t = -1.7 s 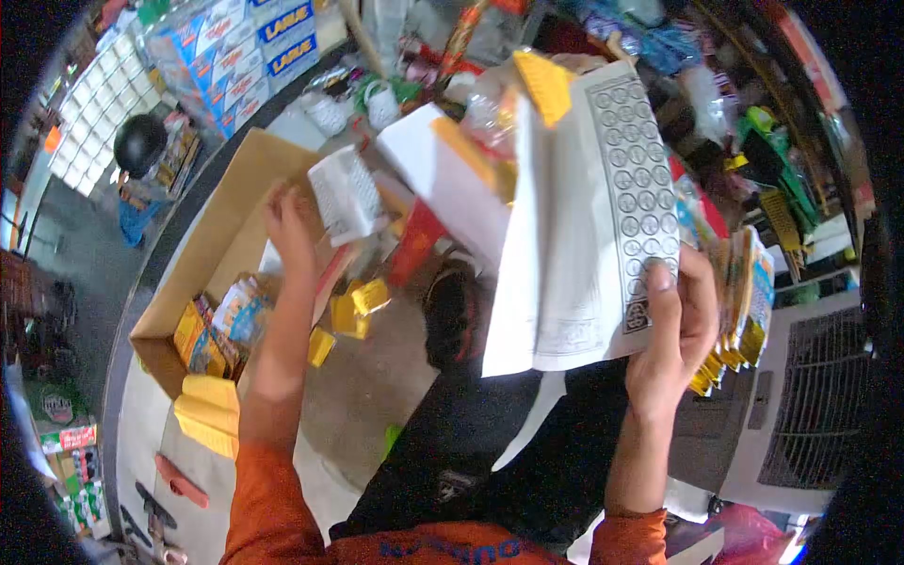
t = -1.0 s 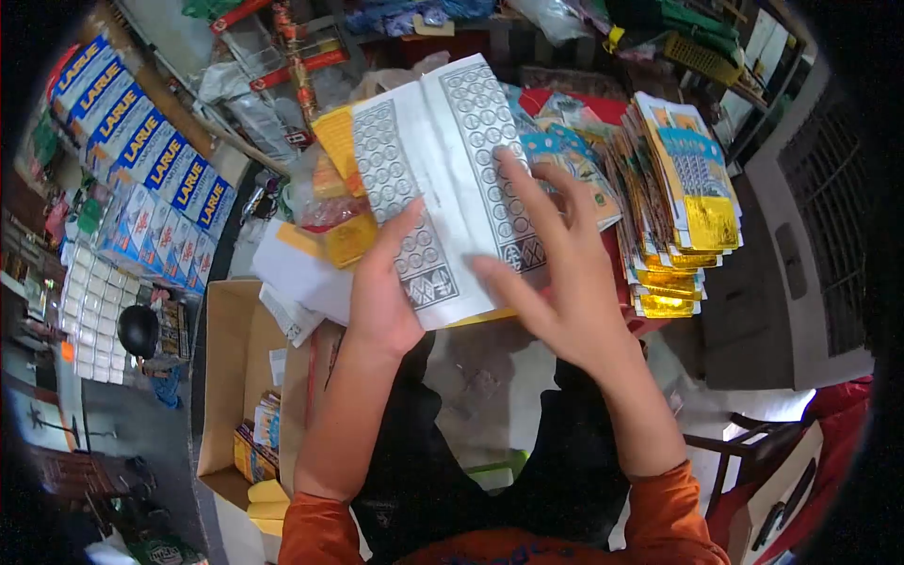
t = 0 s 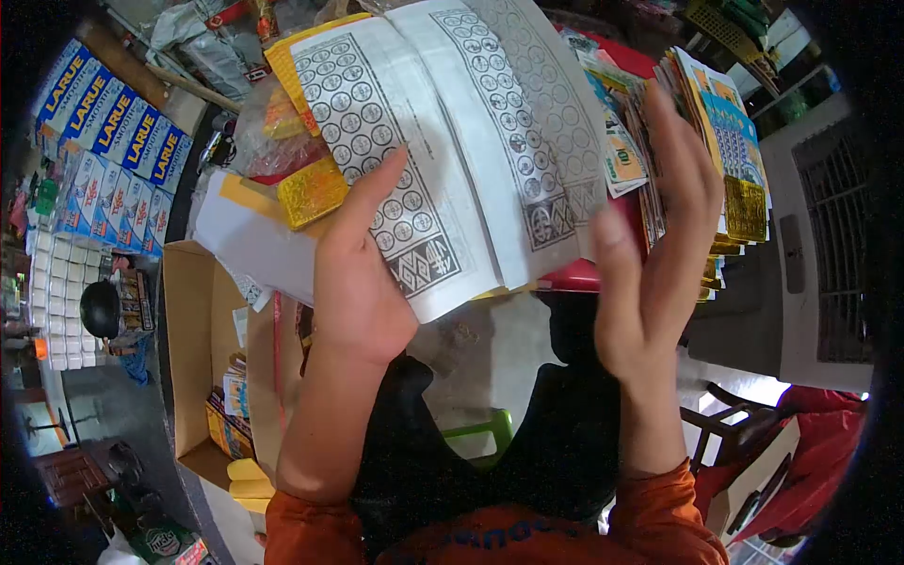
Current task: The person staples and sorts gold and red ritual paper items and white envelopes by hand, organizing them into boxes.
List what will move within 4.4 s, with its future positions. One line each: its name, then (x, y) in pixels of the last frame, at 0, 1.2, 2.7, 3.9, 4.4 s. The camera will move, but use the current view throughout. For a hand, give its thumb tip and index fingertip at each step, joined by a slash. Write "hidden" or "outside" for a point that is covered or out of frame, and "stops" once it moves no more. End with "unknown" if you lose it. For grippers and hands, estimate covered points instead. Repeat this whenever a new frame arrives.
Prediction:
white paper sheets with black coin print: (445, 155) (458, 159) (479, 157) (469, 145) (472, 133)
left hand: (384, 166)/(426, 126) (403, 166)/(457, 129) (398, 168)/(433, 126) (393, 168)/(418, 131) (384, 170)/(416, 131)
right hand: (613, 209)/(656, 106) (545, 232)/(554, 151) (604, 184)/(612, 146) (583, 214)/(609, 214) (579, 225)/(602, 204)

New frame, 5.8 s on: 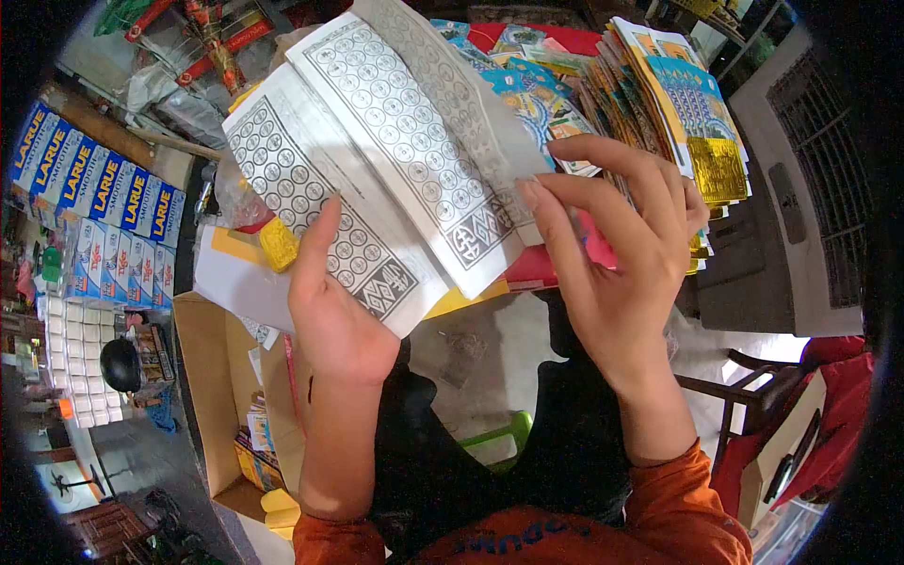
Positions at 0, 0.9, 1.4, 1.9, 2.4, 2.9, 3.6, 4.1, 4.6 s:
white paper sheets with black coin print: (388, 162) (386, 169) (385, 172) (387, 168) (391, 169) (386, 164) (388, 169) (401, 177) (401, 177)
left hand: (323, 210)/(354, 170) (317, 212)/(354, 168) (316, 214)/(355, 166) (322, 212)/(369, 160) (326, 209)/(365, 166) (326, 212)/(363, 162) (324, 213)/(363, 163) (329, 213)/(374, 159) (330, 212)/(379, 163)
right hand: (550, 203)/(558, 190) (502, 246)/(528, 219) (512, 230)/(528, 208) (515, 226)/(531, 189) (521, 222)/(534, 159) (527, 226)/(514, 159) (527, 223)/(520, 152) (468, 275)/(476, 169) (497, 234)/(468, 173)

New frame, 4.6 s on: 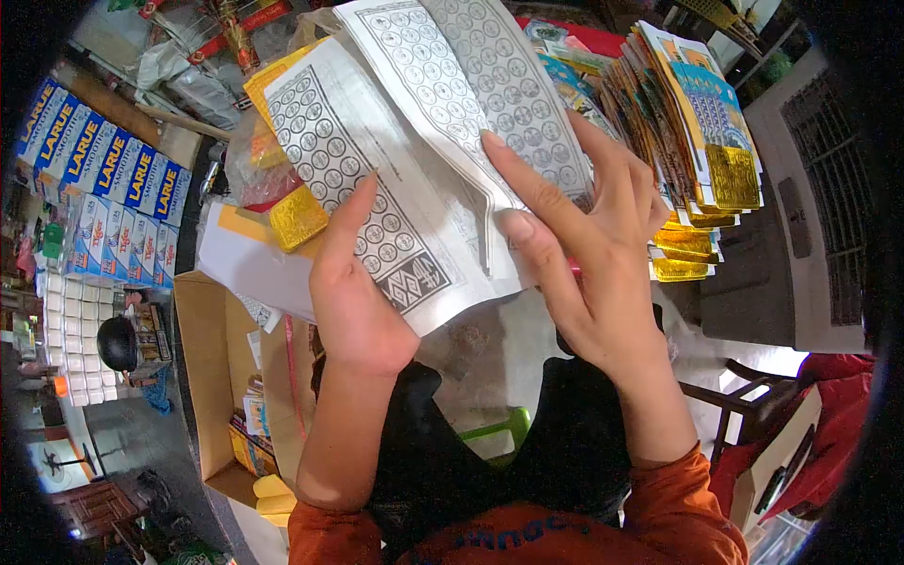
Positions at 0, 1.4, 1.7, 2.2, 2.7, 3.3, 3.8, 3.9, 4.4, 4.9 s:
white paper sheets with black coin print: (431, 158) (438, 157) (437, 154) (426, 154) (428, 153) (440, 154) (447, 152) (454, 152) (453, 140) (461, 157)
right hand: (526, 222)/(501, 159) (554, 214)/(516, 159) (553, 215)/(516, 159) (517, 242)/(530, 174) (565, 211)/(573, 169) (585, 191)/(603, 177) (564, 176)/(589, 174) (567, 166)/(583, 162) (567, 225)/(573, 190) (533, 224)/(523, 216)

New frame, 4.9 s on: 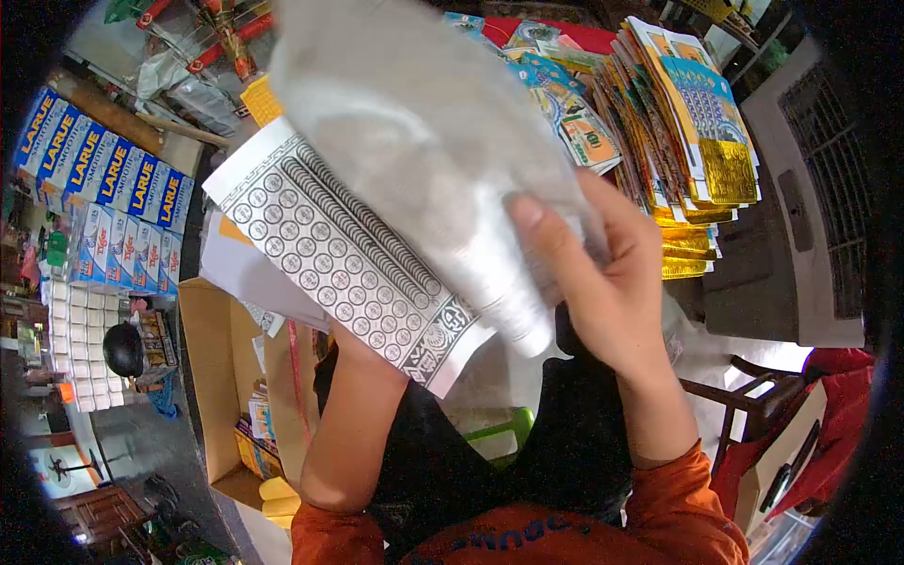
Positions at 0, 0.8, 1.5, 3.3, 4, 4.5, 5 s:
white paper sheets with black coin print: (445, 162) (565, 149) (657, 116) (487, 117) (488, 176) (473, 160) (430, 194)
white paper sheet with black coin print: (346, 254) (382, 242) (344, 253) (259, 311) stops
left hand: (328, 215)/(399, 171) (332, 202)/(422, 161) (336, 204)/(417, 175) (228, 318)/(229, 314) (333, 175)/(388, 133) (372, 158)/(409, 126) (400, 177)/(374, 134)
right hand: (514, 226)/(506, 218) (633, 158)/(604, 130) (700, 199)/(661, 157) (616, 196)/(554, 162) (599, 158)/(564, 149) (581, 192)/(571, 161) (558, 180)/(529, 131)

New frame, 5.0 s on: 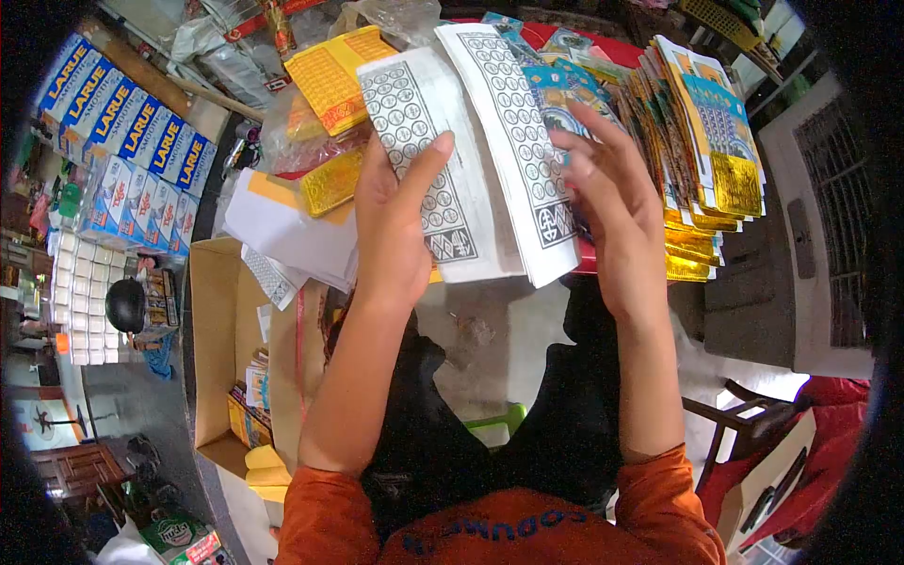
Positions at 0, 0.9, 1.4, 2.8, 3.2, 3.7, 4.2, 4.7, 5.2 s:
white paper sheets with black coin print: (473, 158) (627, 127) (457, 184) (498, 183) (498, 183) hidden hidden hidden hidden
stack of white sheets with orange and gold patch: (290, 229) (290, 229) (290, 229) (275, 245) (352, 236) (481, 145) (447, 161) (437, 175) (439, 171)
left hand: (447, 141)/(424, 105) (346, 145)/(383, 100) (324, 150)/(355, 119) (283, 268)/(296, 260) (359, 343)/(343, 291) (434, 154)/(473, 143) (418, 150)/(450, 136) (426, 162)/(435, 145) (401, 154)/(431, 134)
right hand: (584, 160)/(561, 120) (673, 170)/(651, 145) (470, 257)/(435, 215) (458, 316)/(447, 276) (511, 285)/(461, 224) (541, 225)/(566, 146) (508, 232)/(502, 159) (488, 272)/(518, 153) (510, 229)/(522, 154)

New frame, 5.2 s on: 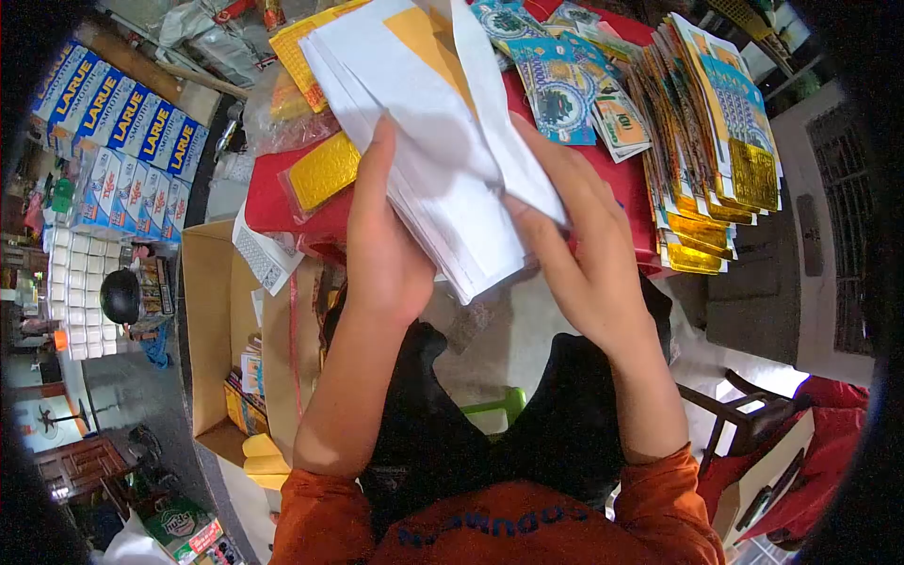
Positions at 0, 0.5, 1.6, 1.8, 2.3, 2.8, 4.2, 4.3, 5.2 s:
stack of white sheets with orange and gold patch: (431, 148) (441, 148) (438, 143) (438, 143) (423, 145) (451, 148) (455, 158) (445, 156) (456, 157)
left hand: (386, 129)/(422, 107) (433, 151)/(432, 126) (435, 148)/(421, 122) (440, 152)/(422, 125) (440, 158)/(427, 126) (405, 141)/(428, 117) (411, 147)/(431, 129) (409, 146)/(430, 130) (422, 148)/(436, 129)
right hand: (513, 214)/(528, 129) (563, 163)/(549, 133) (576, 177)/(572, 151) (556, 183)/(608, 91) (490, 242)/(498, 137) (524, 201)/(523, 153) (517, 222)/(557, 113) (491, 248)/(502, 149) (556, 179)/(568, 157)

